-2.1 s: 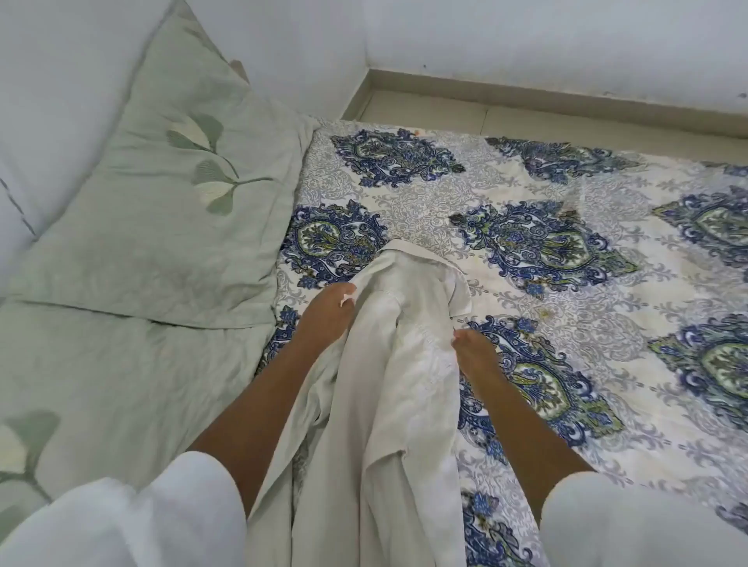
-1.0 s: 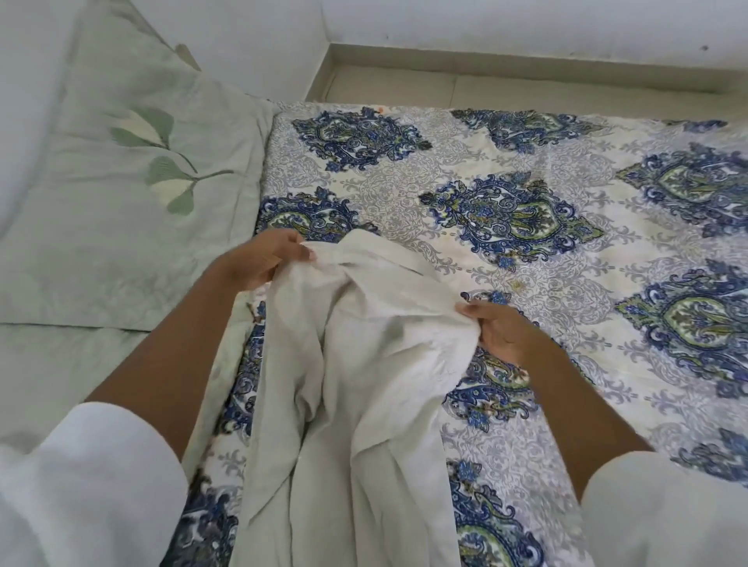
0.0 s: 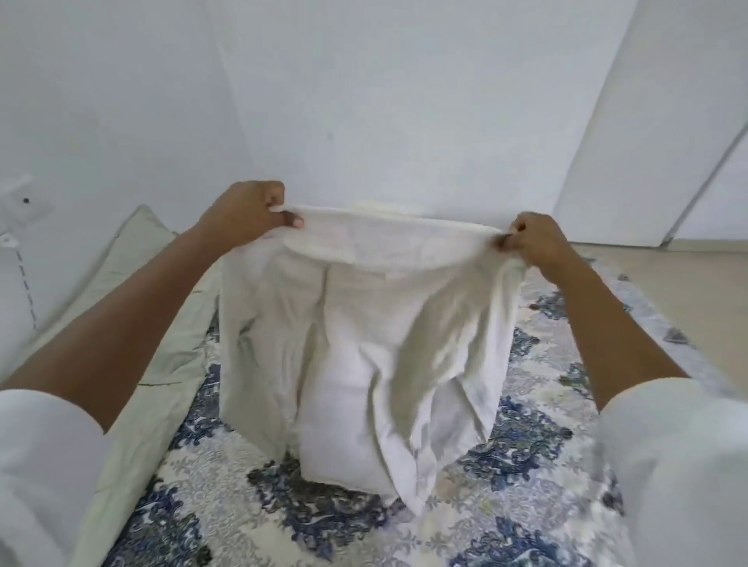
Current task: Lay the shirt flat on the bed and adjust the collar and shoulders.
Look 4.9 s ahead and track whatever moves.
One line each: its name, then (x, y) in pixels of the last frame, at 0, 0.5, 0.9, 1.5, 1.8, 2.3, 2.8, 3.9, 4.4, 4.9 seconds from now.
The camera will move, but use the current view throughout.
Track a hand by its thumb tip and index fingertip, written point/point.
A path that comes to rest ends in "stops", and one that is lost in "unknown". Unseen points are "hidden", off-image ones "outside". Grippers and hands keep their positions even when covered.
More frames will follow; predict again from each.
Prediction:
off-white long-sleeved shirt: (365, 351) (482, 369) (488, 384) (474, 448) (479, 425) (510, 420) (555, 329) (493, 332) (541, 385) (509, 402)
left hand: (302, 224)/(272, 218) (383, 277)/(367, 258) (397, 246)/(407, 248) (391, 353)/(377, 336) (406, 325)/(403, 305) (406, 295)/(385, 280) (455, 74)/(414, 64) (427, 94)/(433, 106) (355, 172)/(352, 193) (372, 222)/(365, 223)
right hand: (494, 249)/(513, 242) (633, 246)/(653, 232) (623, 266)/(627, 258) (573, 368)/(566, 367) (560, 318)/(566, 309) (639, 323)/(596, 313) (700, 159)/(710, 152) (746, 107)/(728, 96) outside (668, 218)/(684, 222)

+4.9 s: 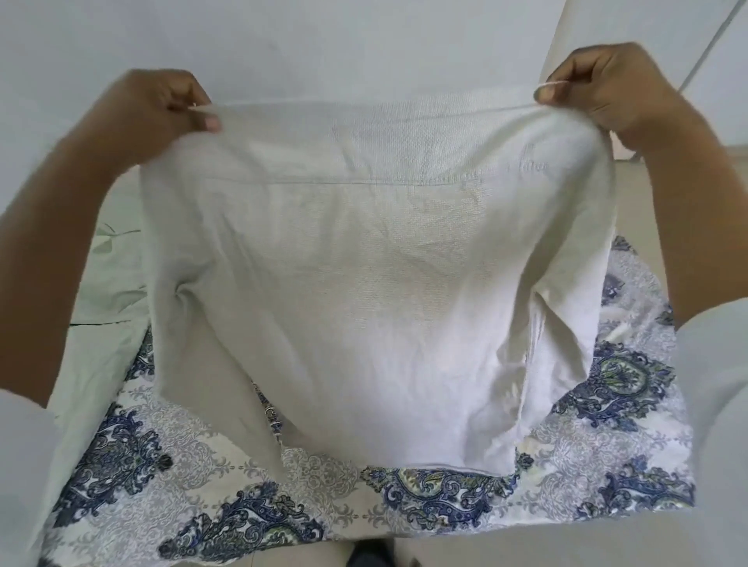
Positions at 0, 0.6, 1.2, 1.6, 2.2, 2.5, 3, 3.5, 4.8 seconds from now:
left hand: (222, 118)/(209, 117) (294, 198)/(290, 195) (303, 251)/(306, 247) (356, 234)/(353, 249) (354, 232)/(349, 244) (357, 238)/(352, 248) (351, 250)/(346, 246) (350, 247)/(350, 250) (347, 242)/(347, 243)
right hand: (532, 92)/(544, 94) (477, 192)/(483, 199) (445, 246)/(443, 245) (403, 236)/(409, 244) (401, 248)/(404, 249) (398, 250)/(404, 248) (400, 258)/(405, 258) (409, 251)/(411, 252) (412, 238)/(413, 240)

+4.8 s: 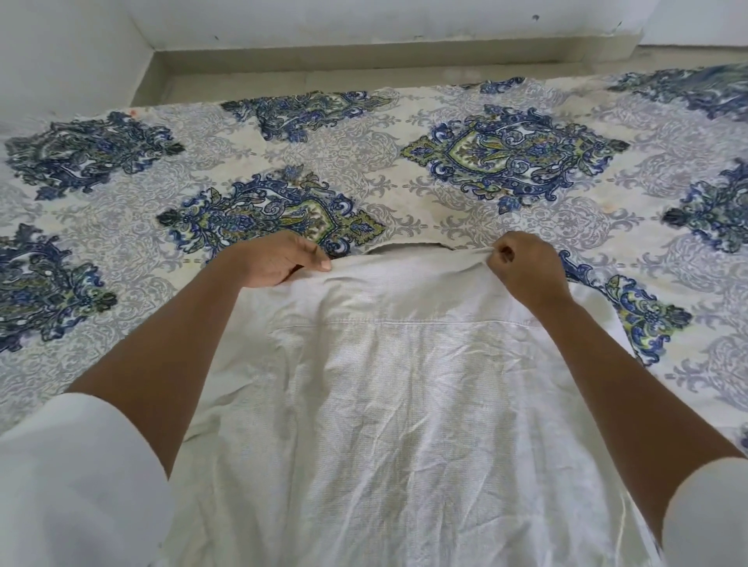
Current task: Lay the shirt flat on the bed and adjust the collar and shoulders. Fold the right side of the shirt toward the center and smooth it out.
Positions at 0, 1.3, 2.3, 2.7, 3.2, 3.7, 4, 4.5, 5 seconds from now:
off-white long-sleeved shirt: (397, 438) (465, 459) (493, 469) (466, 470) (454, 505) (443, 467) (432, 454) (418, 465) (420, 478)
left hand: (330, 275)/(331, 276) (525, 288)/(531, 276) (536, 266)/(533, 264) (567, 373)/(565, 323) (440, 428)/(421, 378) (359, 360)/(349, 319) (390, 323)/(385, 280) (323, 346)/(310, 311) (200, 418)/(193, 406)
right hand: (495, 253)/(498, 257) (669, 447)/(679, 442) outside (613, 435)/(593, 399) (542, 439)/(553, 409) (543, 328)/(564, 300) (475, 319)/(487, 282) (457, 347)/(473, 311) (337, 364)/(341, 326)

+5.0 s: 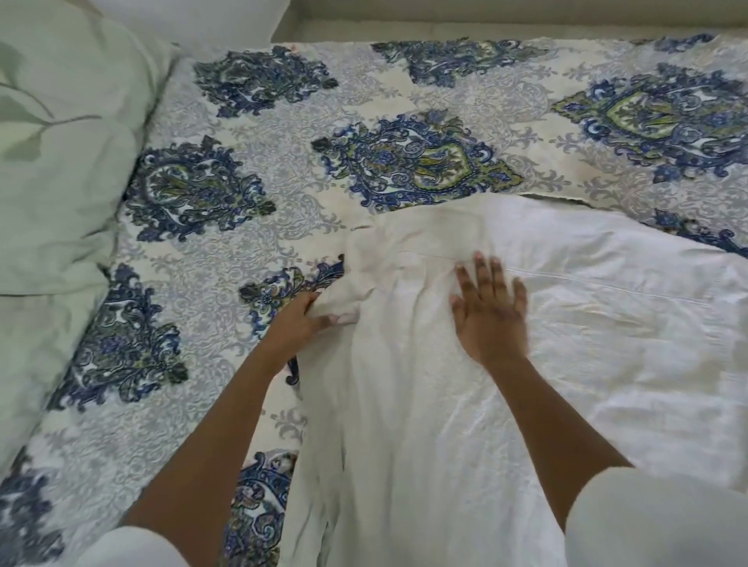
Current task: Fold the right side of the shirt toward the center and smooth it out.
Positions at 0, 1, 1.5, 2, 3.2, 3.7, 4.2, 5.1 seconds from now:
off-white long-sleeved shirt: (520, 409) (518, 398) (524, 400) (516, 387) (509, 388) (515, 390) (519, 394) (511, 379)
left hand: (337, 314)/(328, 305) (361, 222)/(358, 226) (379, 211)/(377, 209) (430, 211)/(432, 214) (416, 249)/(415, 244) (411, 241)/(413, 243) (411, 230)/(412, 231) (410, 206)/(412, 208)
right hand: (458, 295)/(463, 265) (457, 286)/(459, 261) (464, 271)/(462, 253) (484, 246)/(490, 226) (480, 199)/(475, 199) (467, 229)/(469, 220) (484, 211)/(479, 201) (428, 272)/(431, 263)

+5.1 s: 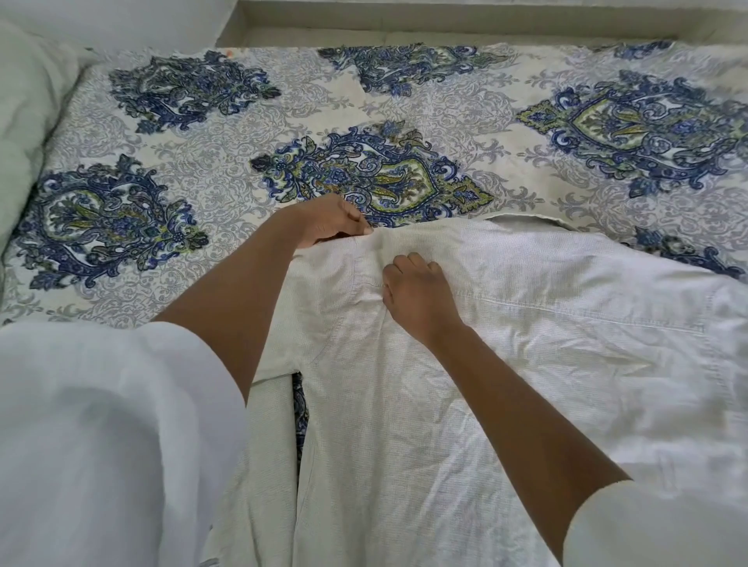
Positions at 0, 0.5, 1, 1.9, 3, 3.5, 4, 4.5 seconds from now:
off-white long-sleeved shirt: (497, 433) (499, 436) (507, 443) (504, 438) (506, 433) (507, 438) (496, 439) (511, 451)
left hand: (369, 232)/(371, 234) (371, 238)/(371, 245) (392, 280)/(390, 276) (364, 222)/(369, 224) (365, 242)/(357, 237) (366, 245)/(356, 239) (391, 233)/(386, 242) (436, 340)/(422, 292)
right hand: (394, 306)/(397, 298) (394, 285)/(395, 278) (407, 313)/(404, 303) (400, 298)/(403, 299) (388, 343)/(383, 337) (370, 370)/(365, 369) (491, 268)/(484, 250) (508, 353)/(523, 323)

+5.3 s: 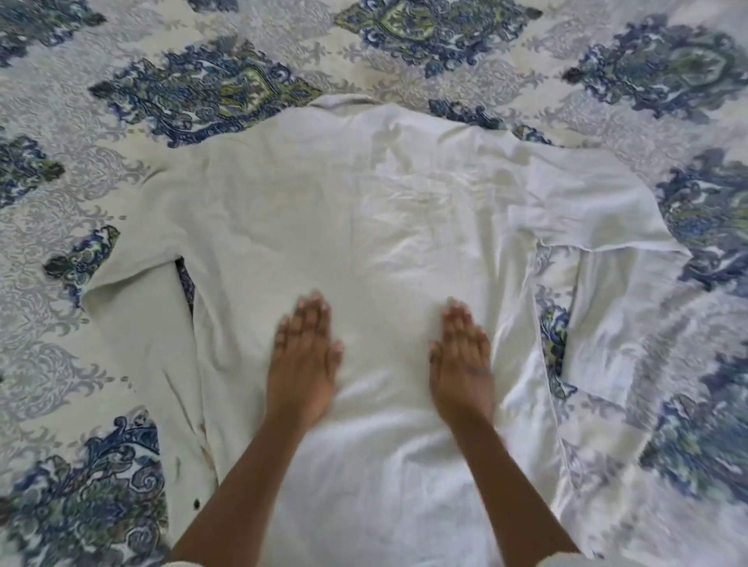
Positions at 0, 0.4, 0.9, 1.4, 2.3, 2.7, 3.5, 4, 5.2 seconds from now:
off-white long-sleeved shirt: (368, 327) (369, 344) (385, 363) (398, 369) (370, 366) (366, 359) (358, 379) (361, 402) (347, 409)
left hand: (333, 343)/(317, 307) (386, 481)/(376, 431) (491, 530)/(508, 488) (461, 552)/(476, 518) outside (212, 399)/(215, 407) outside outside outside
right hand: (436, 342)/(448, 311) (468, 479)/(466, 435) (571, 514)/(572, 502) outside/(605, 551) (298, 445)/(281, 446) (272, 438)/(249, 441) (337, 536)/(327, 515) outside outside

